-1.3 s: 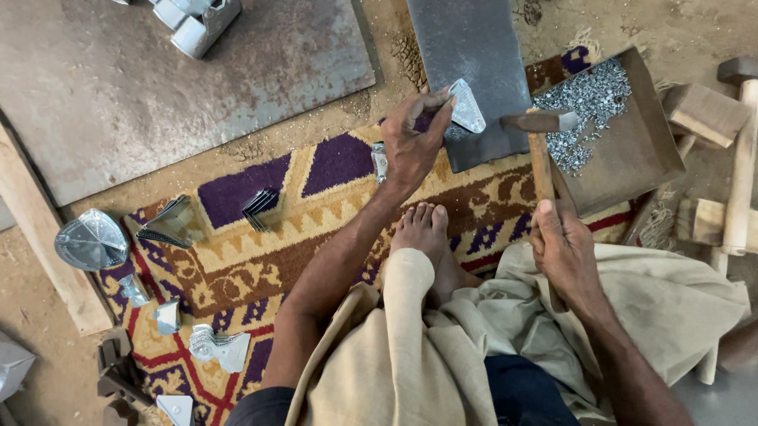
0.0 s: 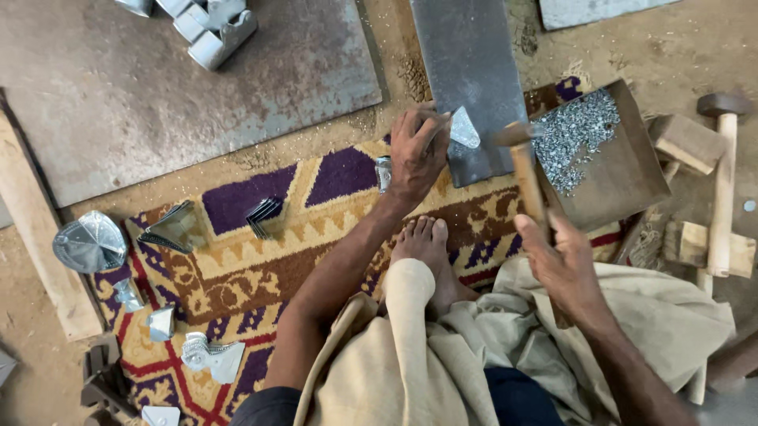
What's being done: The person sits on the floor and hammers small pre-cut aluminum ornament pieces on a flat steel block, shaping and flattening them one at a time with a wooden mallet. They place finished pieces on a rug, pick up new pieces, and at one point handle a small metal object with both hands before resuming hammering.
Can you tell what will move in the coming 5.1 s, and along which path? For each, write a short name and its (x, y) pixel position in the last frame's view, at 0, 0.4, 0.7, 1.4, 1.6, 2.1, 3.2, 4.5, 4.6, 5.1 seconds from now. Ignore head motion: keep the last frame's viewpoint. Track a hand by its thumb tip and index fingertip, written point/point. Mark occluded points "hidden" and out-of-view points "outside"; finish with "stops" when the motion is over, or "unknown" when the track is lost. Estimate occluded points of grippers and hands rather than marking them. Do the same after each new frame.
wooden-handled metal hammer: (528, 183) (520, 187) (523, 172) (519, 164) (519, 164) (519, 164) (552, 187) (530, 193) (516, 191) (527, 191)
shiny triangular metal corner piece: (462, 127) (462, 128) (434, 128) (426, 156) (424, 156) (424, 148) (466, 137) (462, 133) stops
left hand: (448, 126)/(446, 118) (451, 127)/(449, 119) (427, 121)/(432, 116) (417, 147)/(418, 140) (420, 152)/(419, 139) (419, 147)/(421, 135) (454, 133)/(451, 130) (449, 134)/(447, 127) stops
right hand: (523, 223)/(528, 235) (525, 226)/(532, 233) (525, 199)/(512, 226) (586, 149)/(589, 145) (585, 164)/(593, 157) (482, 163)/(490, 155) (557, 233)/(541, 250) (514, 224)/(526, 222) (520, 224)/(516, 232) (525, 224)/(520, 237)

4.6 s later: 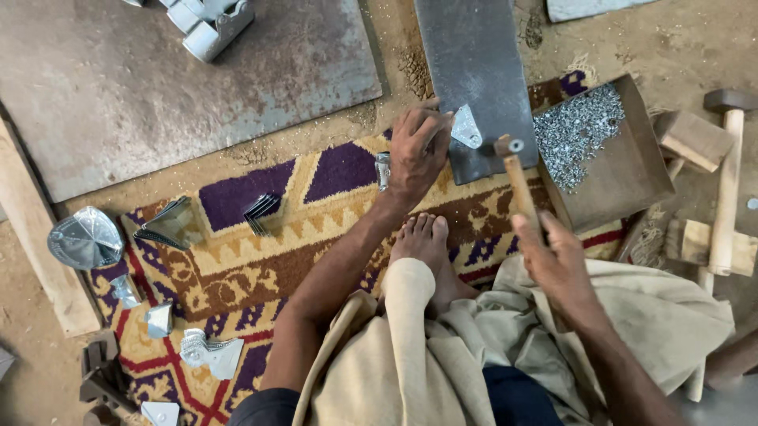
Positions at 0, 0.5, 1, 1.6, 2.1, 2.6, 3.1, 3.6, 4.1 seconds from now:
wooden-handled metal hammer: (520, 189) (530, 189) (521, 169) (518, 178) (518, 178) (518, 178) (518, 178) (548, 175) (558, 194)
shiny triangular metal corner piece: (464, 127) (464, 127) (247, 175) (260, 203) hidden hidden hidden hidden hidden
shiny triangular metal corner piece: (383, 169) (383, 169) (383, 169) (383, 169) (385, 166) (379, 162) (409, 149) (469, 123) (472, 132)
left hand: (452, 125)/(449, 119) (448, 127)/(447, 117) (233, 165)/(234, 152) (277, 196)/(252, 185) (398, 167)/(370, 146) (361, 159)/(365, 158) (395, 152)/(392, 143) (452, 119)/(448, 113) (455, 129)/(452, 126)
right hand: (523, 222)/(518, 229) (527, 221)/(522, 234) (535, 183)/(519, 207) (558, 165)/(557, 166) (567, 162)/(575, 164) (597, 164)/(595, 160) (476, 168)/(494, 146) (542, 207)/(537, 219) (559, 233)/(544, 251)

